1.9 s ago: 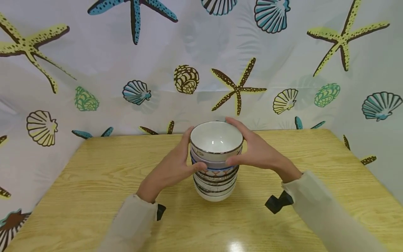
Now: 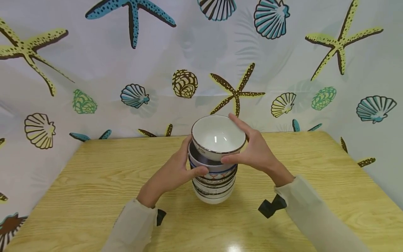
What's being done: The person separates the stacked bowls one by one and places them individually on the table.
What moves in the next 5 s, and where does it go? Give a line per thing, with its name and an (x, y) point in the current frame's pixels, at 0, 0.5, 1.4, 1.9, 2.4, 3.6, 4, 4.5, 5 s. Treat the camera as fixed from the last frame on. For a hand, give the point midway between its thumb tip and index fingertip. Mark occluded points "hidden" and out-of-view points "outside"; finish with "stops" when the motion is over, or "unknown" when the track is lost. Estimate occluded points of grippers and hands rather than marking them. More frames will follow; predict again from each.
white bowl with brown rim: (219, 137) (235, 129) (264, 134) (268, 145) (267, 162) (261, 178) (262, 180) stops
right hand: (212, 133) (227, 126) (252, 132) (256, 142) (255, 157) (248, 170) (249, 173) (251, 174) (249, 163)

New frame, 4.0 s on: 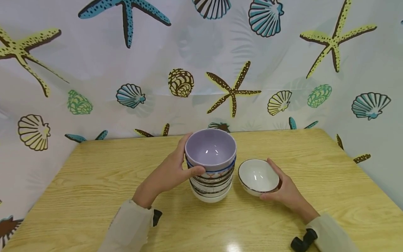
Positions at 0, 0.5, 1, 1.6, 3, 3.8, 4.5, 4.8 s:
lavender bowl: (210, 150) (210, 150) (210, 150) (210, 150) (211, 151) (225, 140) (259, 137) (273, 142)
right hand: (246, 171) (248, 172) (246, 161) (221, 145) (205, 143) (217, 133) (247, 133) (260, 138)

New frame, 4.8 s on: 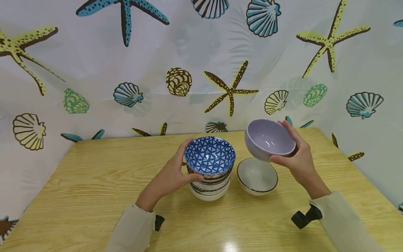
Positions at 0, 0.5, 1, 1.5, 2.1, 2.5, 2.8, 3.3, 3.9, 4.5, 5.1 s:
lavender bowl: (270, 140) (287, 152) (297, 160) (301, 168) (300, 172) stops
right hand: (258, 136) (273, 148) (282, 156) (286, 161) (285, 163) (285, 165) (284, 165) (285, 168) (287, 163) (278, 155) (251, 148)

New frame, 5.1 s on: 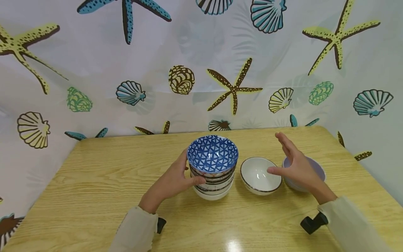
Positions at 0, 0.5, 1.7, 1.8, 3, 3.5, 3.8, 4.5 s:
blue triangle-patterned bowl: (213, 156) (213, 156) (213, 156) (213, 156) (231, 142) (250, 139) (267, 142) (307, 147)
right hand: (255, 147) (235, 145) (204, 150) (204, 150) (222, 139) (239, 136) (255, 138) (289, 143)

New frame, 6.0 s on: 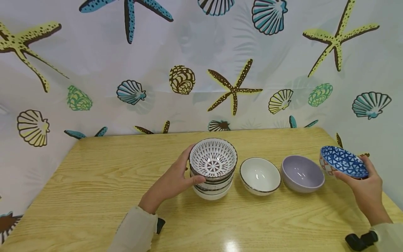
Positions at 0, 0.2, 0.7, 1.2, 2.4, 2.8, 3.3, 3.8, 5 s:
blue triangle-patterned bowl: (343, 164) (343, 165) (345, 169) (345, 171) stops
right hand: (323, 157) (323, 159) (323, 162) (326, 164) (326, 166) (326, 169) (326, 169) (327, 164) (293, 153)

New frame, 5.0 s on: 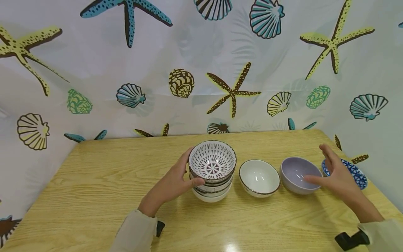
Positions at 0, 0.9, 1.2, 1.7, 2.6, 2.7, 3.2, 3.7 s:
right hand: (292, 155) (253, 157) (241, 158) (227, 157) (207, 157) stops

